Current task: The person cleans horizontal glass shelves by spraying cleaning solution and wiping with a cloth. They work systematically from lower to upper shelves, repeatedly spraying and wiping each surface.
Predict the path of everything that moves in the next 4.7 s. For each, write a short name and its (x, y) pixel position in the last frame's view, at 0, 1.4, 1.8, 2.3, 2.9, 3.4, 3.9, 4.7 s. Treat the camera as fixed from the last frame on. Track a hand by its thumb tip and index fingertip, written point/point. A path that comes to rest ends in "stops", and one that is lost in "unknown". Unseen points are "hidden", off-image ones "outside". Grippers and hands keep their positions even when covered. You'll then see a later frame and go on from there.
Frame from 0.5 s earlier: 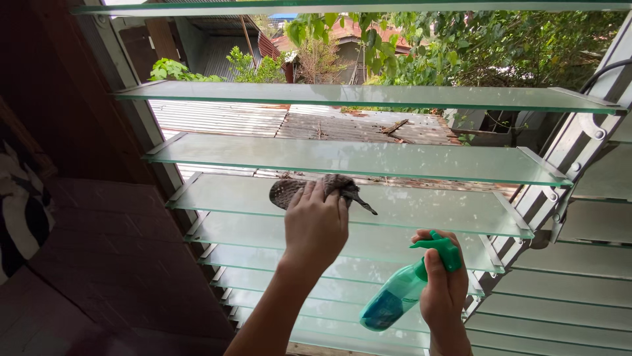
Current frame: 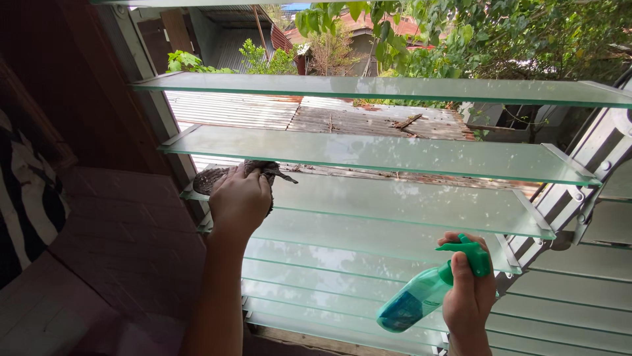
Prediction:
dark gray cleaning cloth: (247, 175) (379, 227) (358, 274) (349, 268) (333, 225) (345, 167) (348, 165) (392, 187)
green spray bottle with blue liquid: (423, 294) (486, 328) (480, 319) (501, 319) (540, 299) (535, 263) (533, 241) (453, 303)
frosted glass louver window panel: (370, 154) (370, 154) (370, 154) (354, 149) (348, 153) (336, 152) (336, 152) (354, 153)
left hand: (260, 177)/(255, 171) (385, 238)/(383, 229) (346, 273)/(349, 262) (337, 268)/(341, 259) (335, 243)/(328, 216) (356, 184)/(340, 159) (358, 181)/(342, 156) (395, 206)/(387, 179)
right hand: (460, 254)/(451, 239) (551, 289)/(543, 271) (561, 287)/(546, 269) (590, 293)/(574, 279) outside (630, 207)/outside (609, 174)/outside (473, 230)/(465, 229)

